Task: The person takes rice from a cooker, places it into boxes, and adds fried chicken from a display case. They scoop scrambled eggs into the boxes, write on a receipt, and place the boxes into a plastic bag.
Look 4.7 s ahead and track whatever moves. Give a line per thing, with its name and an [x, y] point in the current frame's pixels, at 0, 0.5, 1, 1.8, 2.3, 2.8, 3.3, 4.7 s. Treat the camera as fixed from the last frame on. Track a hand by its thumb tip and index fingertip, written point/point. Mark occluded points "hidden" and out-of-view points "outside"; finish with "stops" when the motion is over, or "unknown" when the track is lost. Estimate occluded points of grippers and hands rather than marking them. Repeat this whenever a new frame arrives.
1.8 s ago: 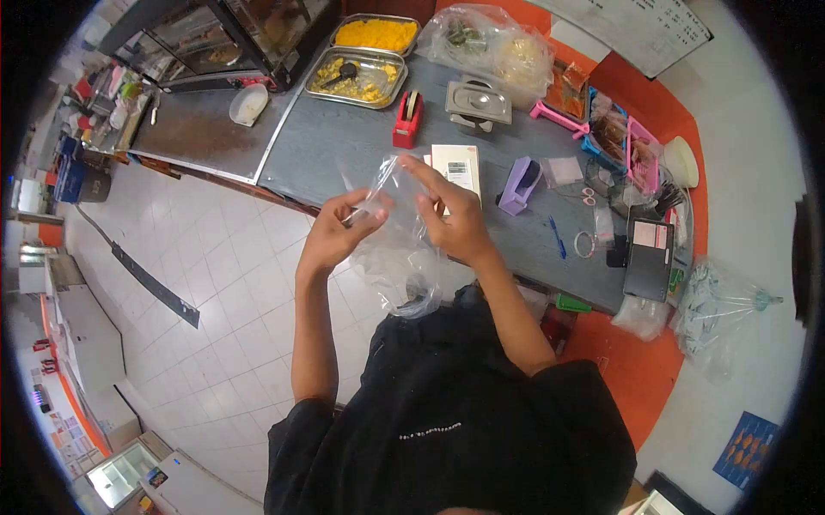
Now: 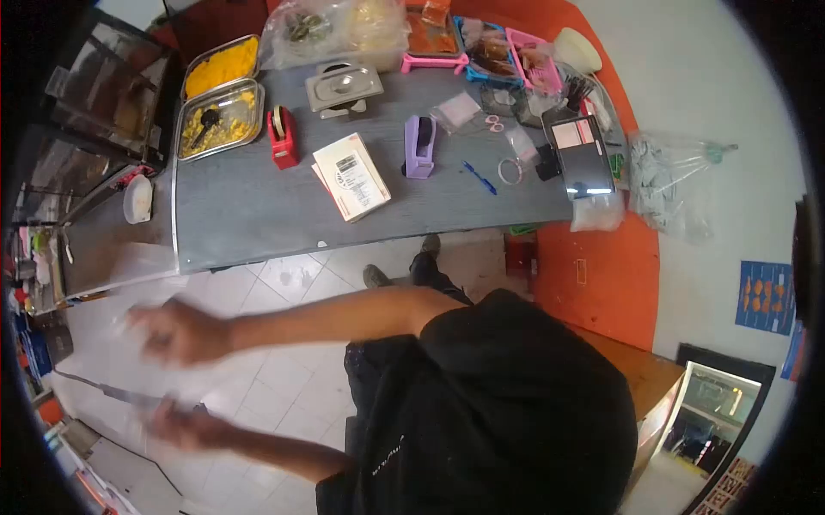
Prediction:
clear plastic bag: [129, 337] [296, 336] [330, 316] [261, 264] [298, 235] [312, 194] [306, 178] [400, 127]
red and white food box with receipt: [352, 175] [352, 175] [352, 175] [374, 165] [475, 166] [519, 189] stops
red and white food box with logo: [322, 180] [322, 180] [322, 180] [322, 180] [322, 180] [322, 180] [336, 181] [348, 157]
left hand: [170, 408]/[168, 401] [248, 364]/[242, 357] [331, 372]/[331, 371] [219, 261]/[197, 255] [213, 196]/[197, 186] [233, 147]/[231, 140] [227, 142]/[230, 129] [446, 164]/[443, 142]
right hand: [152, 354]/[146, 342] [260, 305]/[260, 295] [401, 318]/[395, 310] [353, 177]/[365, 127] [473, 167]/[486, 137] [455, 163]/[467, 145] [344, 214]/[350, 161] [384, 159]/[366, 129]

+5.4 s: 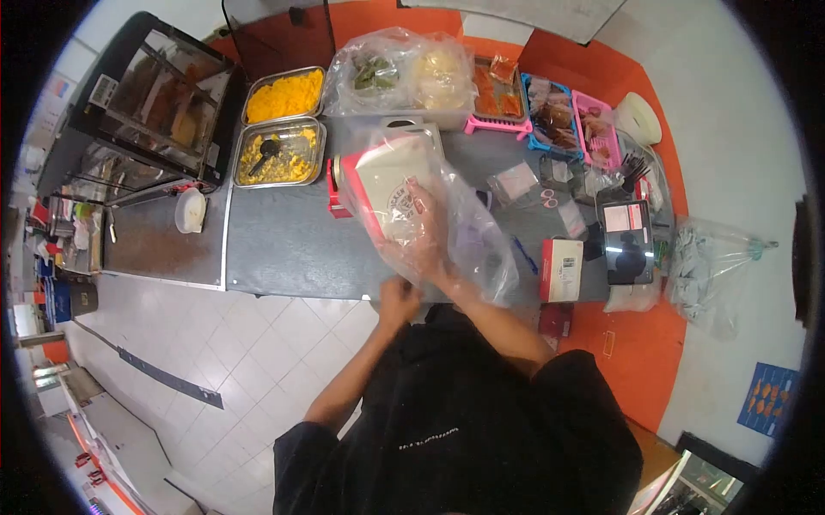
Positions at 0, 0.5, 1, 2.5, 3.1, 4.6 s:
clear plastic bag: [441, 221] [436, 252] [426, 254] [427, 225] [401, 239] [409, 251]
red and white food box with logo: [391, 191] [397, 238] [410, 253] [391, 230] [384, 226] [408, 264]
left hand: [421, 284]/[417, 280] [445, 320]/[441, 318] [389, 231]/[387, 219] [401, 278]/[410, 288] [421, 275]/[393, 245] [392, 248]/[409, 222]
right hand: [382, 235]/[412, 184] [395, 264]/[408, 227] [408, 275]/[407, 239] [398, 261]/[419, 234] [400, 256]/[416, 233] [420, 263]/[415, 239]

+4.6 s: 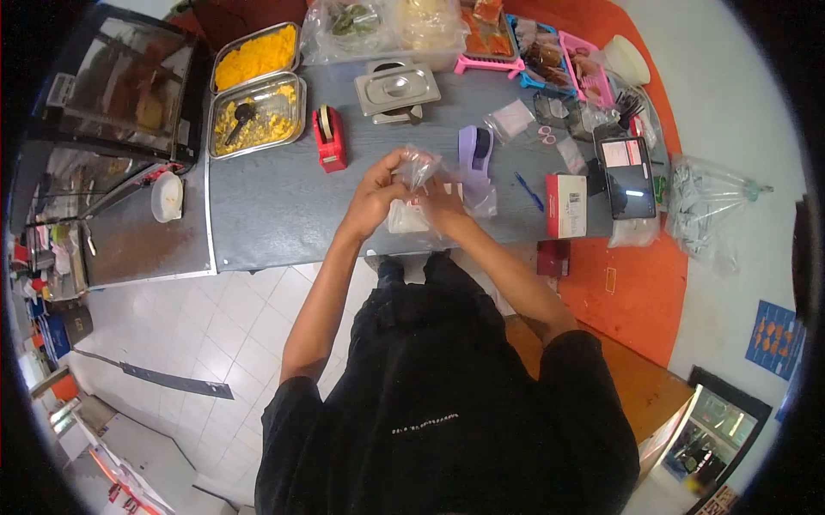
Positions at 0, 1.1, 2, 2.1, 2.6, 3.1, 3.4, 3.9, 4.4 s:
clear plastic bag: [429, 191] [433, 200] [390, 188] [374, 190] [403, 204] [429, 204] [432, 197] [449, 183] [443, 193]
red and white food box with receipt: [566, 206] [566, 206] [478, 162] [425, 178] [401, 195] [407, 203] stops
red and white food box with logo: [419, 209] [435, 184] [435, 184] hidden hidden hidden hidden hidden hidden
left hand: [409, 189]/[426, 159] [379, 214]/[363, 172] [366, 190]/[365, 155] [350, 192]/[355, 159] [367, 207]/[369, 167] [359, 201]/[360, 161] [369, 197]/[363, 155] [392, 181]/[354, 140] [378, 166]/[334, 145]
right hand: [424, 209]/[416, 184] [520, 190]/[514, 174] [473, 233]/[480, 171] [432, 237]/[440, 165] [418, 227]/[412, 170] [465, 255]/[469, 241] [459, 234]/[465, 226] [427, 224]/[416, 181] [596, 109]/[599, 109]

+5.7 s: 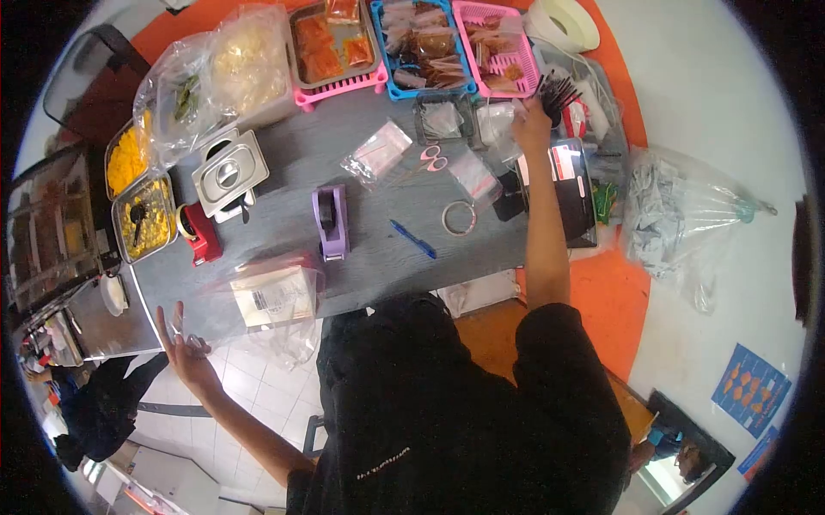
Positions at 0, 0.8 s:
clear plastic bag: [264, 309] [235, 337]
small clear plastic packet: [503, 121] [197, 341]
left hand: [178, 335]/[157, 309] [167, 357]/[151, 309]
right hand: [514, 111]/[523, 106] [229, 350]/[212, 332]

